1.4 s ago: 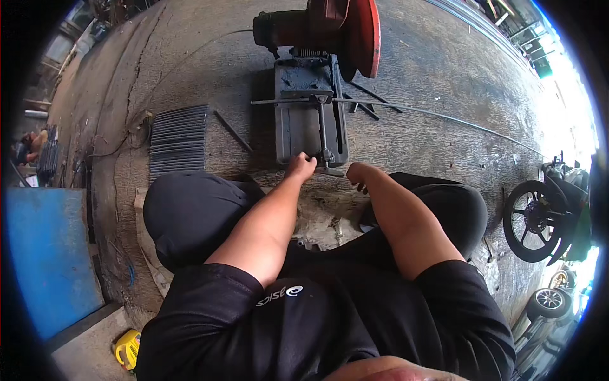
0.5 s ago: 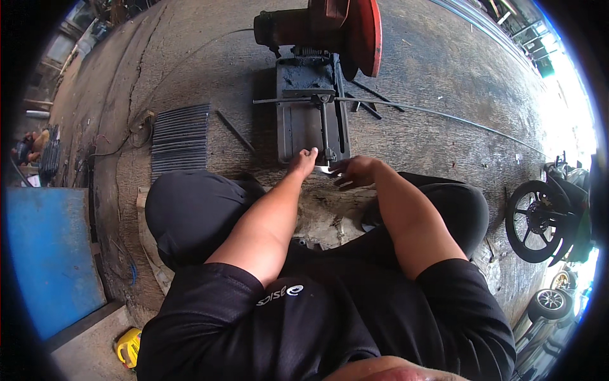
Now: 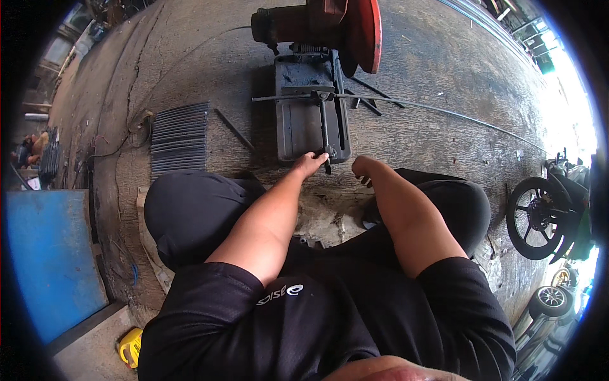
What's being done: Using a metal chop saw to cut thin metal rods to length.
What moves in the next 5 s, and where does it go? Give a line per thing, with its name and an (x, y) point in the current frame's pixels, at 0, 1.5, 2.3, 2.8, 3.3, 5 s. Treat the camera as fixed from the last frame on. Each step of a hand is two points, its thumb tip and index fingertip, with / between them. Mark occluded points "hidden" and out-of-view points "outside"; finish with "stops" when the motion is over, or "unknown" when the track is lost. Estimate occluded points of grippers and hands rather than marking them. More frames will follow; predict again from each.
left hand: (327, 154)/(316, 159) (319, 172)/(308, 165) (317, 163)/(307, 155) (330, 155)/(316, 163) (307, 163)/(300, 161) (288, 135)/(286, 138)
right hand: (355, 175)/(353, 176) (351, 173)/(347, 174) (347, 173)/(343, 175) (348, 175)/(347, 174) (350, 170)/(352, 175) (303, 122)/(301, 123)

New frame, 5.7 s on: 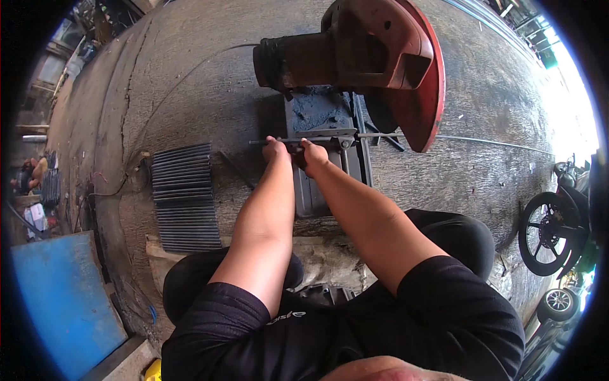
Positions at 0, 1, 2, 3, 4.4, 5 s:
short steel rod: (310, 139) (280, 160) (426, 186) (436, 168) (398, 189) (394, 188)
left hand: (268, 136)/(274, 138) (250, 139)/(259, 137) (449, 167)/(450, 175) outside outside/(363, 4) outside/(361, 1)
right hand: (301, 140)/(298, 146) (281, 178)/(283, 156) (434, 202)/(416, 177) (433, 158)/(426, 160) (389, 161)/(385, 173) (381, 161)/(381, 169)

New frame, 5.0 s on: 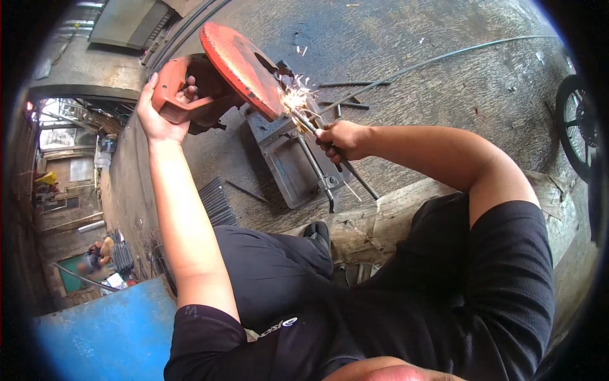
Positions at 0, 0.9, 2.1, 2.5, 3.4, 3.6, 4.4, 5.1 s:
short steel rod: (336, 152) (334, 143) (329, 149) (327, 150) (336, 140) (334, 141) (330, 147) (336, 139)

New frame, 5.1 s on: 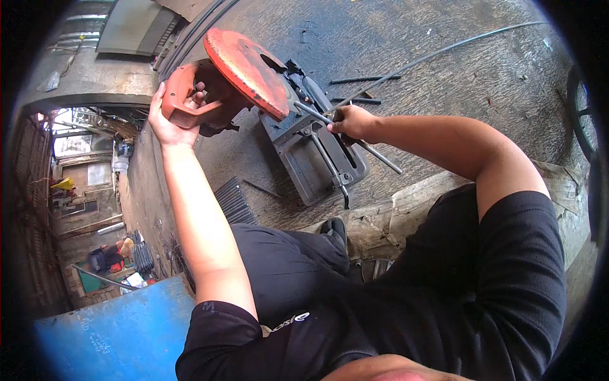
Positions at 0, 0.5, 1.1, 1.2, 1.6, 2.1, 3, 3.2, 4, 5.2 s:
short steel rod: (348, 135) (347, 136) (350, 129) (350, 129) (345, 137) (345, 137) (343, 133) (345, 133) (357, 71) (345, 72)
right hand: (327, 127)/(334, 128) (330, 124)/(331, 131) (331, 126)/(336, 124) (330, 127)/(336, 122) (327, 128)/(331, 130) (327, 124)/(329, 130) (325, 123)/(324, 130) (327, 121)/(325, 129) (331, 78)/(335, 79) (322, 85)/(327, 85)

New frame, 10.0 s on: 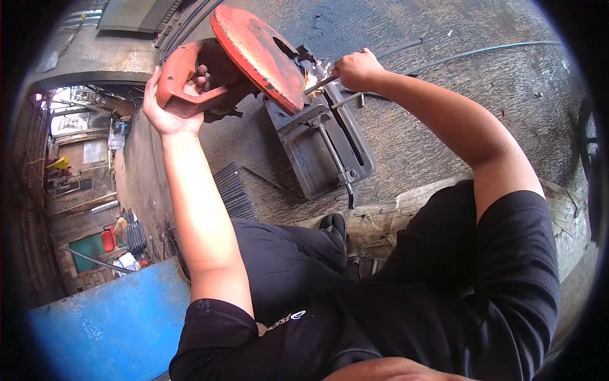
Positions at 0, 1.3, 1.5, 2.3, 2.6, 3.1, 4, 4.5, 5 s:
short steel rod: (361, 65) (376, 57) (383, 57) (305, 171) (272, 213) (259, 174) (278, 143) (293, 153) (275, 149)
red chop saw head: (228, 71) (230, 73) (231, 70) (177, 125) stops
left hand: (156, 72)/(187, 54) (156, 73)/(187, 55) (157, 71)/(190, 51) (190, 162)/(235, 117) (228, 187)/(249, 170) (209, 164)/(219, 158) (207, 122)/(233, 144) (267, 152)/(273, 135) (234, 131)/(250, 122)
right hand: (338, 75)/(342, 76) (358, 69)/(353, 69) (358, 51)/(367, 54) (286, 113)/(280, 150) (271, 168)/(258, 181) (289, 189)/(296, 178) (268, 176)/(255, 138) (285, 154)/(304, 135) (285, 165)/(293, 153)

